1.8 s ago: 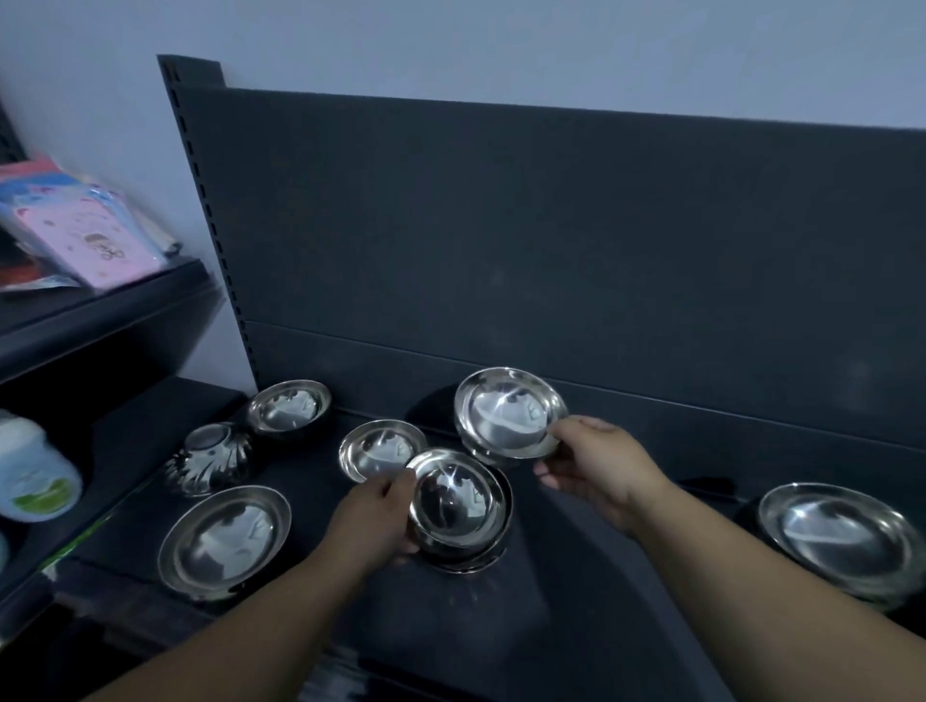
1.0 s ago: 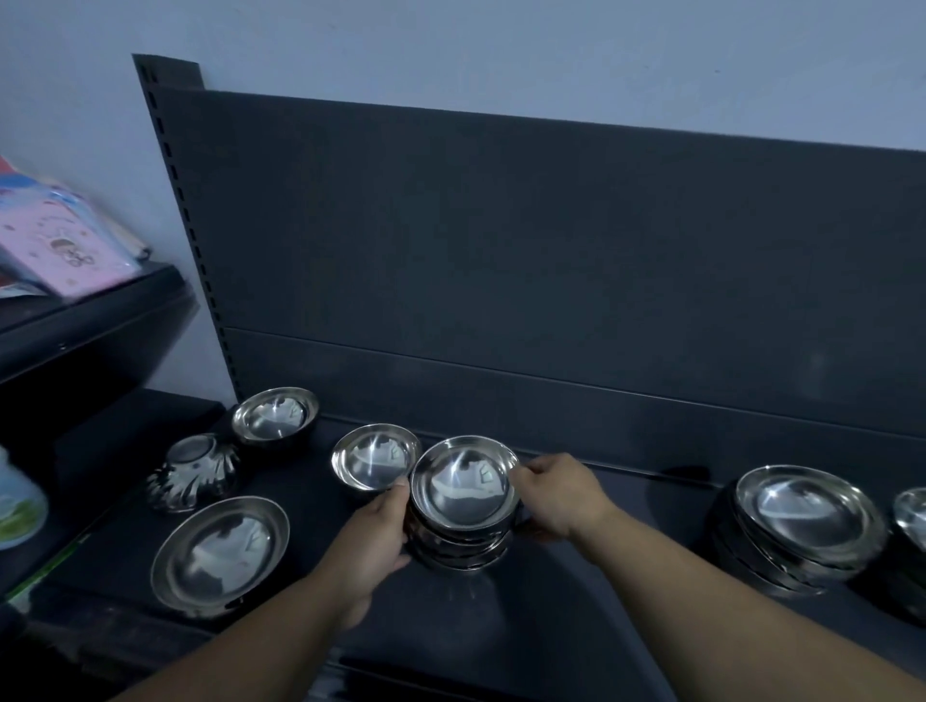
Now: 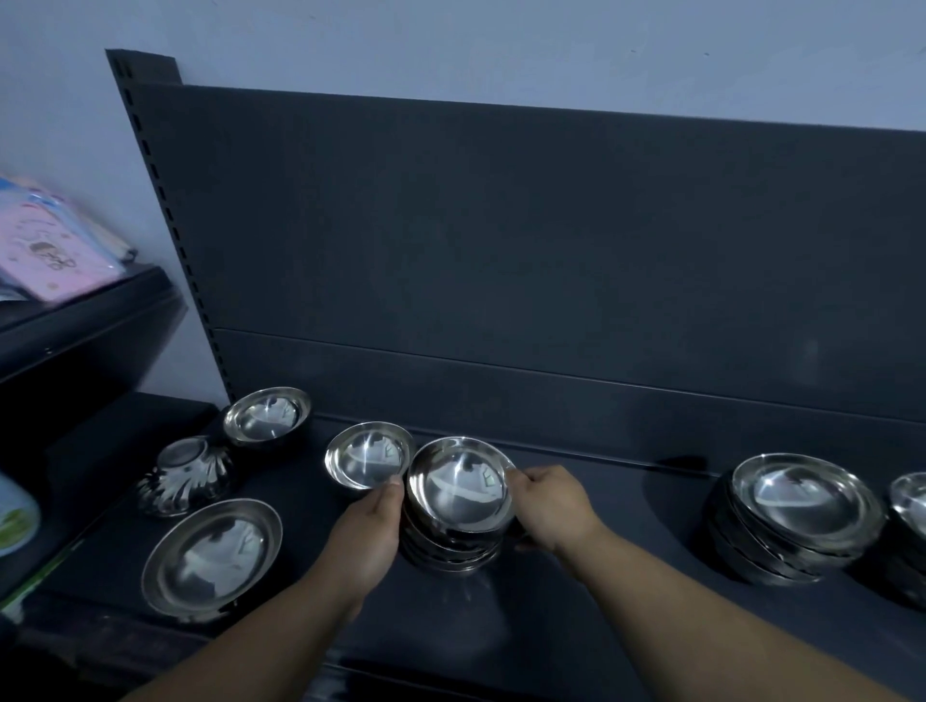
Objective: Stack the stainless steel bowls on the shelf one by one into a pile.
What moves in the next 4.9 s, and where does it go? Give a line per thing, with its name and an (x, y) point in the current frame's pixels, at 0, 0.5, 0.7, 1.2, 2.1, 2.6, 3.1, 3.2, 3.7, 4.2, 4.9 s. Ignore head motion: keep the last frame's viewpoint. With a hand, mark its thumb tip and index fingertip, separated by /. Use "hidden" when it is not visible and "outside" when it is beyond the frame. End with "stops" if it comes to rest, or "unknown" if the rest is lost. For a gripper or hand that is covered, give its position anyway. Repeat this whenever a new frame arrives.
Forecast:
stack of steel bowls: (457, 514) (463, 505) (502, 503) (620, 491) (657, 484) stops
wide steel bowl: (211, 559) (211, 559) (211, 559) (211, 559) (211, 559) (211, 559) (218, 557) (222, 558) (273, 520) (309, 516) (309, 516)
small steel bowl: (369, 456) (369, 456) (369, 456) (369, 456) (369, 456) (369, 456) (363, 456) (369, 456) (381, 430) (327, 470) (325, 482)
left hand: (395, 474)/(409, 473) (406, 475)/(418, 475) (458, 473)/(474, 477) (607, 473)/(599, 468) (478, 525)/(445, 474) (198, 514)/(164, 467) (193, 509)/(189, 507) (202, 517)/(203, 519) (230, 501)/(238, 494) (235, 486)/(250, 466) (218, 475)/(175, 432)
right hand: (510, 471)/(504, 506) (513, 466)/(506, 490) (566, 475)/(549, 496) (669, 593)/(676, 550) (540, 588)/(533, 528) (353, 518)/(381, 478) (338, 489)/(377, 466) (355, 484)/(400, 459) (386, 460)/(398, 430) (345, 472)/(350, 433) (294, 435)/(323, 400)

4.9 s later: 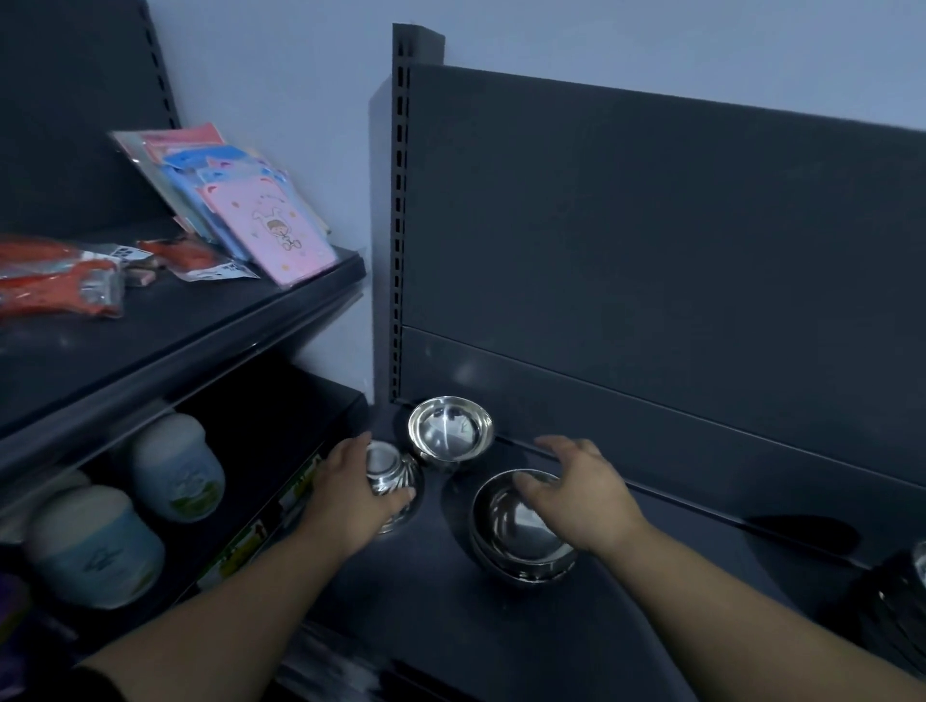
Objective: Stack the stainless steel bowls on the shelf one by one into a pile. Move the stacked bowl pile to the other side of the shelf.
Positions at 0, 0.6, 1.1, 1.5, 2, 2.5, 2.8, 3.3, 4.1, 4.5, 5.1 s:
small steel bowl: (450, 430) (452, 431) (485, 410) (543, 458) (531, 501) (565, 512) hidden hidden hidden hidden hidden
patterned steel bowl: (386, 478) (388, 477) (388, 474) (401, 437) (450, 432) (506, 472) (514, 488) (522, 493) (529, 497) (530, 509) (755, 695)
left hand: (411, 490)/(366, 431) (411, 495)/(374, 431) (415, 513)/(371, 436) (435, 456)/(366, 405) (472, 442)/(444, 425) (457, 440)/(465, 483) (471, 465)/(462, 495) (487, 468)/(489, 488) (487, 468)/(510, 491) (482, 458)/(496, 480) (735, 688)/(725, 619)
right hand: (516, 471)/(534, 432) (480, 445)/(498, 443) (523, 413)/(522, 411) (592, 452)/(584, 444) (579, 485)/(572, 477) (610, 481)/(610, 472) (597, 515)/(601, 497) (569, 523)/(582, 472) (596, 500)/(572, 488) (586, 507)/(570, 500) outside/(815, 699)

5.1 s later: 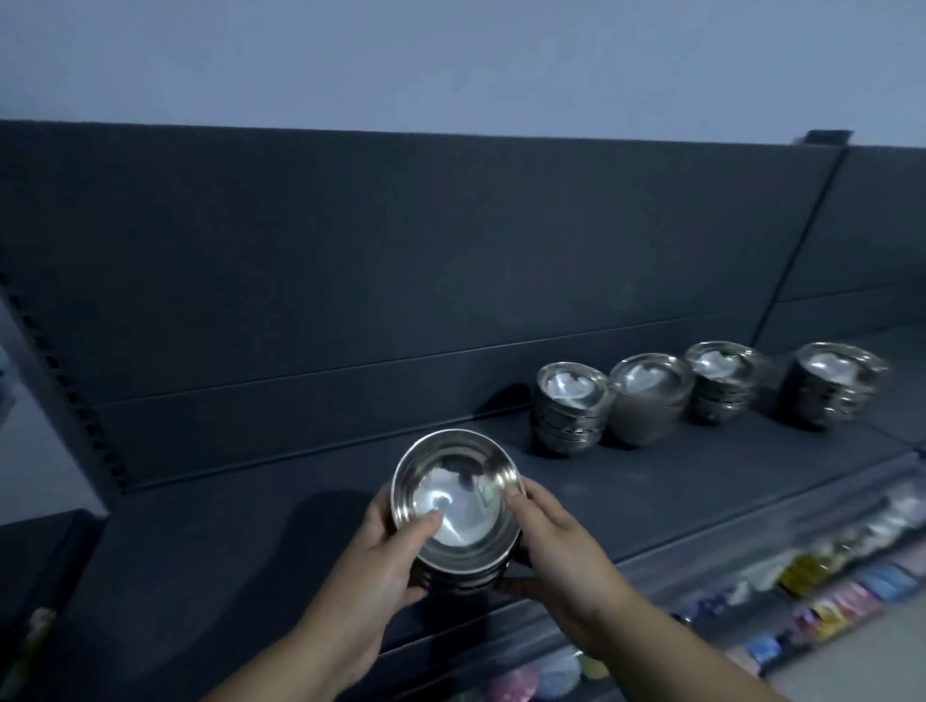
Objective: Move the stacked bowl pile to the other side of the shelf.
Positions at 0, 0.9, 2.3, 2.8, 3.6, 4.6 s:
patterned steel bowl: (457, 501) outside outside outside outside outside
left hand: (436, 502)/(425, 469) outside outside outside outside outside
right hand: (505, 487)/(489, 482) outside outside outside outside outside

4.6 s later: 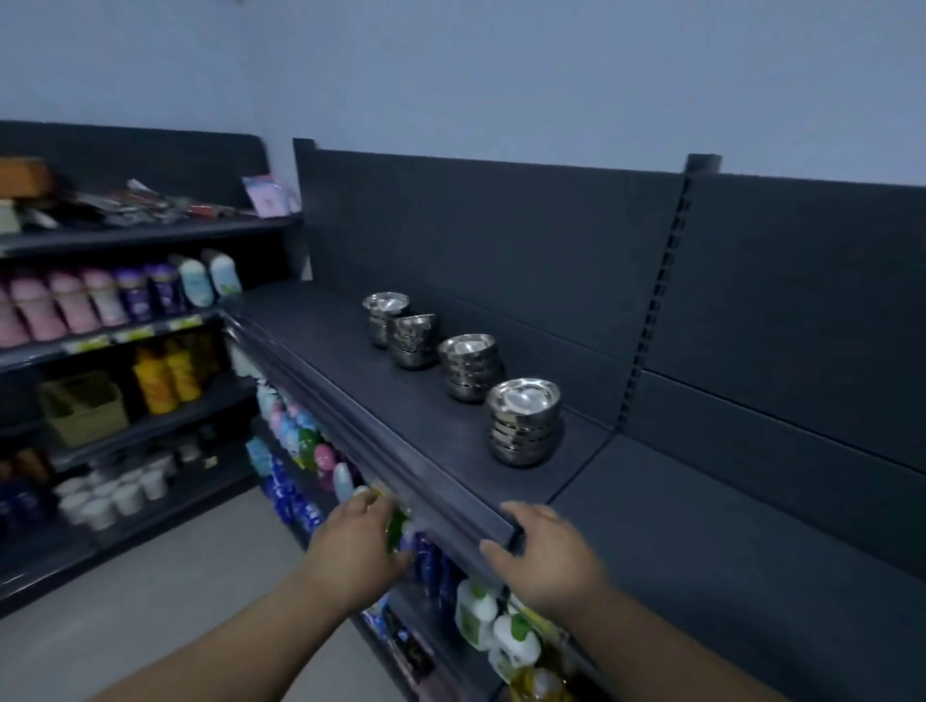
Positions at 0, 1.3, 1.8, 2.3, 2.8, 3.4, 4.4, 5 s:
stack of steel bowls: (385, 318) (385, 318) (385, 318) (381, 308) (354, 297) (297, 409) outside outside
left hand: (415, 543)/(400, 491) (312, 340)/(315, 320) (355, 332)/(364, 313) (367, 289)/(384, 297) (329, 273)/(359, 280) (256, 375)/(309, 376) outside outside
right hand: (480, 535)/(500, 496) (338, 345)/(376, 340) (350, 342)/(394, 339) (349, 309)/(399, 318) (337, 304)/(366, 306) (255, 400)/(320, 442) outside outside

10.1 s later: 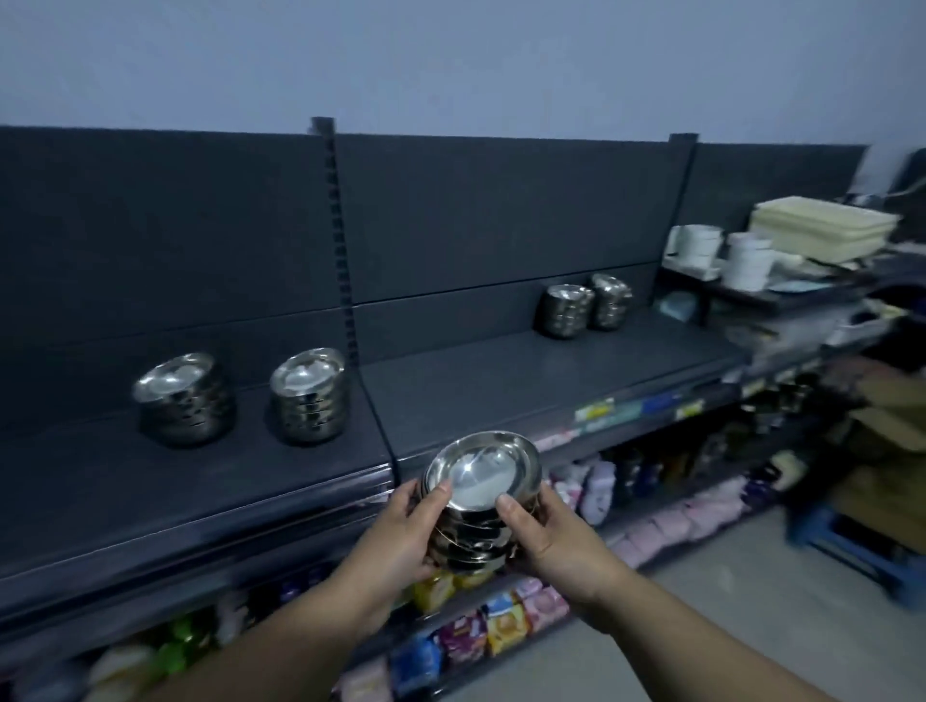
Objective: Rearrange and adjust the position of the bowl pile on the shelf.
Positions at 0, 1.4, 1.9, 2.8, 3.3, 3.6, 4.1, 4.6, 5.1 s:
stack of steel bowls: (480, 495) (635, 311) (639, 306) (627, 320) stops
stack of steel bowls: (184, 398) (184, 398) (184, 398) (184, 398) (184, 398) (184, 398) (184, 398) (186, 393) (165, 409)
left hand: (457, 473)/(445, 470) (634, 331)/(613, 319) (632, 341)/(603, 327) (511, 507)/(464, 499) outside outside (103, 488)/(59, 490) (110, 383)/(135, 395) (98, 397)/(139, 402)
right hand: (491, 498)/(493, 479) (643, 310)/(635, 316) (648, 310)/(642, 306) (557, 449)/(549, 444) outside/(342, 684) (228, 616)/(208, 599) (172, 461)/(222, 419) (150, 420)/(219, 377) (144, 434)/(199, 392)

